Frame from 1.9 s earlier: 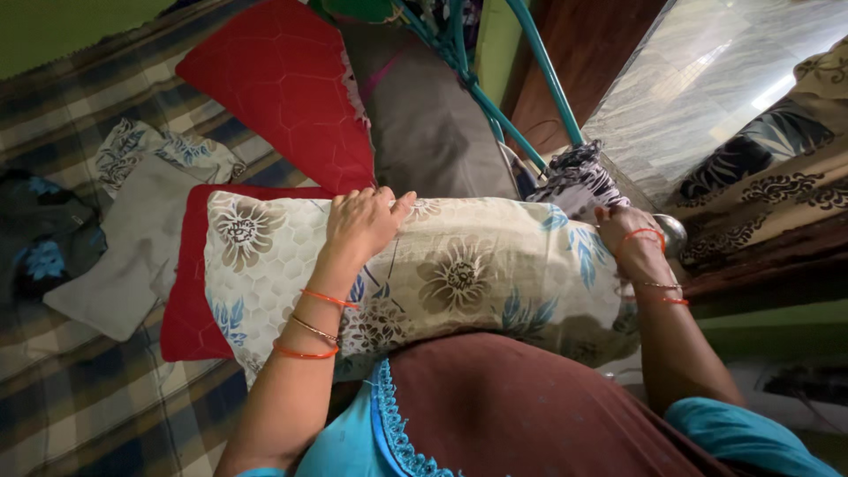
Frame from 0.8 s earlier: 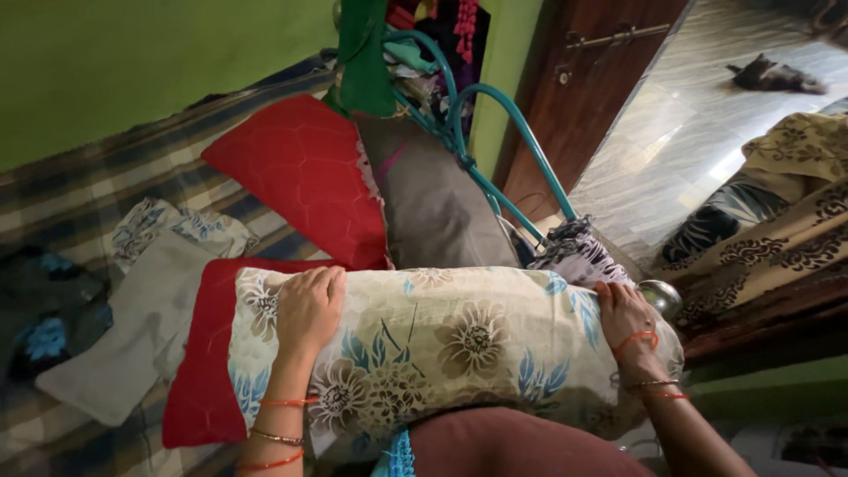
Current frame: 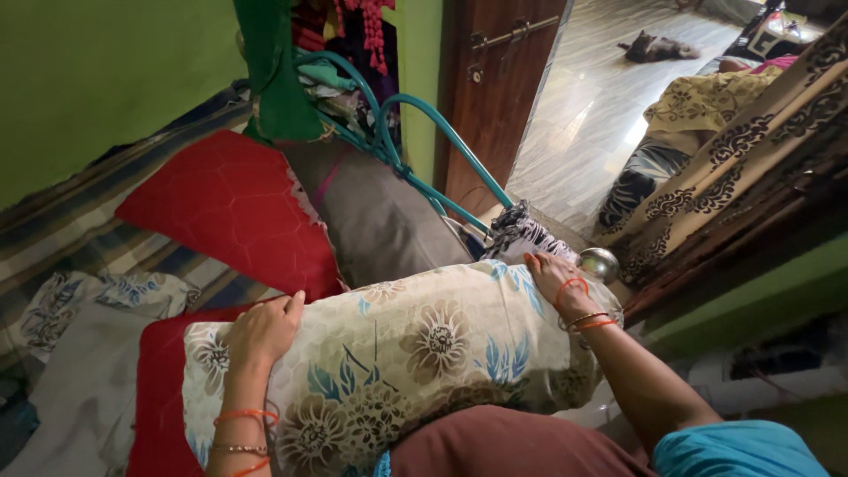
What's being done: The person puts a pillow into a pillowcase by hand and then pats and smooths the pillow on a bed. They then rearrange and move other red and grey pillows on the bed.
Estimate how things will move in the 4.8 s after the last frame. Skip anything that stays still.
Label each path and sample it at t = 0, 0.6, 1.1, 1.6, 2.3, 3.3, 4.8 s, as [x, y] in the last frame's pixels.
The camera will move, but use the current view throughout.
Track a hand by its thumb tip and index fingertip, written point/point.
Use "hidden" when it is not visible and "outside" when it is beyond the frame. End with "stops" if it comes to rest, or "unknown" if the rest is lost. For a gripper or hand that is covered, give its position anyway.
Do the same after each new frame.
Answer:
pillow in white floral pillowcase: [398, 358] [392, 370] [338, 340] [239, 332] [206, 382] [205, 379] [185, 410]
left hand: [297, 293]/[293, 314] [279, 326]/[274, 344] [176, 385]/[174, 405] [164, 386]/[158, 395] [216, 325]/[204, 316] [213, 332]/[203, 315] [319, 341]/[332, 323]
right hand: [528, 256]/[534, 267] [535, 256]/[541, 269] [529, 143]/[537, 176] [451, 164]/[445, 185] [326, 246]/[323, 239] [343, 237]/[337, 234] [340, 289]/[348, 274]

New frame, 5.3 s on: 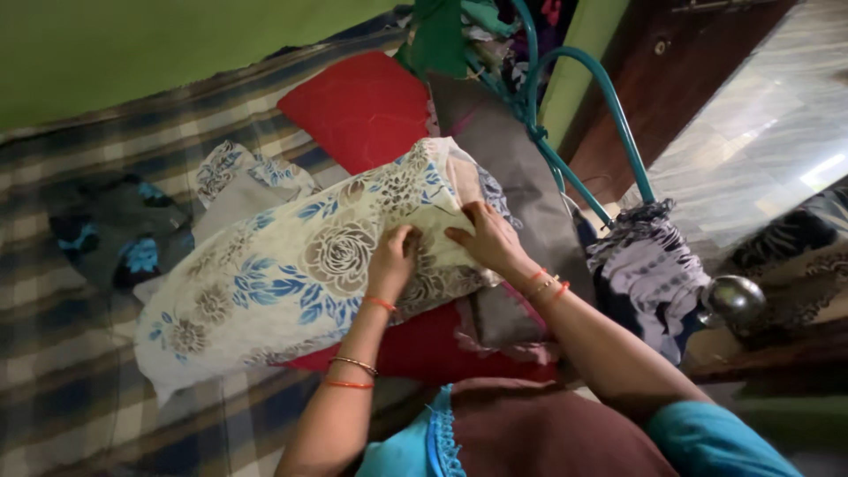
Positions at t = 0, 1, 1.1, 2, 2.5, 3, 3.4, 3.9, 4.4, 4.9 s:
pillow in white floral pillowcase: [318, 265] [360, 237] [363, 232] [357, 242] [346, 256] [354, 250] [343, 254] stops
left hand: [415, 237]/[414, 230] [444, 187]/[443, 182] [446, 184]/[443, 177] [436, 204]/[440, 189] [459, 195]/[439, 195] [432, 200]/[416, 190] [414, 199]/[400, 202] [435, 189]/[425, 190] [407, 186]/[403, 191] [532, 225]/[534, 227]
right hand: [449, 230]/[466, 206] [470, 266]/[462, 253] [470, 265]/[463, 252] [497, 274]/[478, 249] [504, 213]/[497, 205] [467, 243]/[450, 216] [466, 245]/[447, 216] [465, 246]/[448, 215] [467, 246]/[447, 216] [455, 265]/[446, 269]

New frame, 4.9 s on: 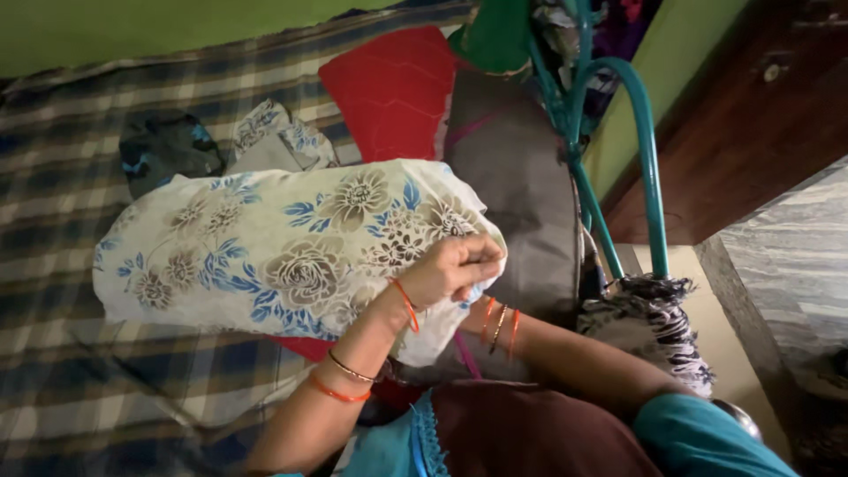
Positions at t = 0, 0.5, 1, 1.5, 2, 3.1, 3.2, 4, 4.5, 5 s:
pillow in white floral pillowcase: [298, 252] [303, 255] [308, 268] [317, 255] [318, 269] [329, 288] [325, 290] [338, 290] [339, 285] [338, 280]
left hand: [492, 264]/[496, 266] [457, 217]/[458, 216] [432, 196]/[433, 200] [401, 222]/[409, 222] [394, 223]/[399, 222] [432, 255]/[437, 234] [428, 255]/[433, 232] [388, 204]/[400, 186] [501, 247]/[490, 212] [483, 245]/[475, 229]
right hand: [434, 276]/[425, 277] [440, 257]/[430, 250] [424, 340]/[420, 320] [501, 287]/[515, 292] [524, 235]/[521, 247] [496, 360]/[497, 357] [483, 317]/[463, 301] [537, 240]/[548, 268] [567, 191]/[576, 214] [534, 255]/[525, 252]

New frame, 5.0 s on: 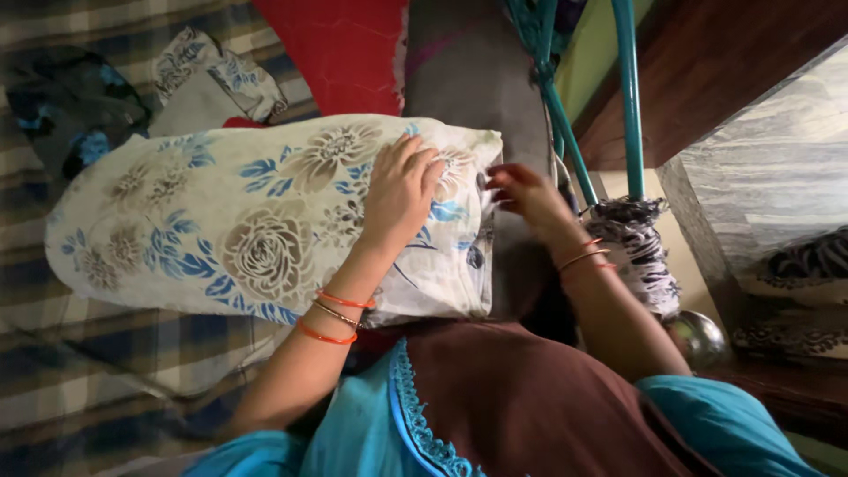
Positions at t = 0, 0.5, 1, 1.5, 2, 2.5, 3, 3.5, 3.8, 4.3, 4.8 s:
pillow in white floral pillowcase: [285, 219] [295, 223] [275, 224] [278, 229] [283, 227] [264, 223] [273, 227] [253, 219] [249, 224] [261, 233] [274, 239]
left hand: [442, 167]/[433, 150] [426, 234]/[425, 203] [468, 239]/[462, 230] [453, 221]/[453, 213] [465, 204]/[460, 195] [470, 197]/[481, 195] [471, 281]/[469, 275] [391, 241]/[398, 243] [291, 157]/[297, 154] [334, 169]/[327, 151] [463, 293]/[449, 293]
right hand: [501, 177]/[492, 174] [468, 243]/[465, 228] [406, 252]/[397, 239] [460, 205]/[448, 200] [515, 111]/[506, 112] [434, 231]/[437, 214] [474, 162]/[478, 150] [342, 141]/[361, 133] [355, 195]/[373, 192] [414, 201]/[426, 208] [302, 259]/[293, 240]

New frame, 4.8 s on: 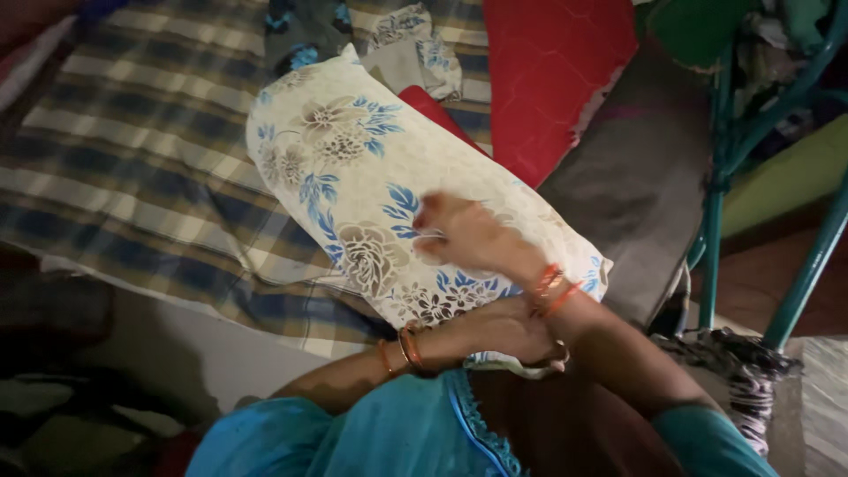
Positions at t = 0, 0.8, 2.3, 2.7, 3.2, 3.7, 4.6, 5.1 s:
pillow in white floral pillowcase: [404, 219] [395, 216] [420, 195] [404, 206] [419, 215] [413, 204] [395, 195] [404, 191]
left hand: [546, 354]/[530, 346] [399, 154]/[391, 130] [390, 197]/[382, 166] [396, 191]/[393, 173] [430, 159]/[433, 128] [422, 154]/[426, 123] [409, 146]/[414, 115] [408, 144]/[414, 117]
right hand: [420, 248]/[420, 227] [456, 224]/[449, 203] [470, 274]/[460, 260] [516, 239]/[509, 232] [409, 202]/[416, 181] [507, 233]/[538, 217] [501, 231]/[530, 211] [505, 233]/[523, 212]

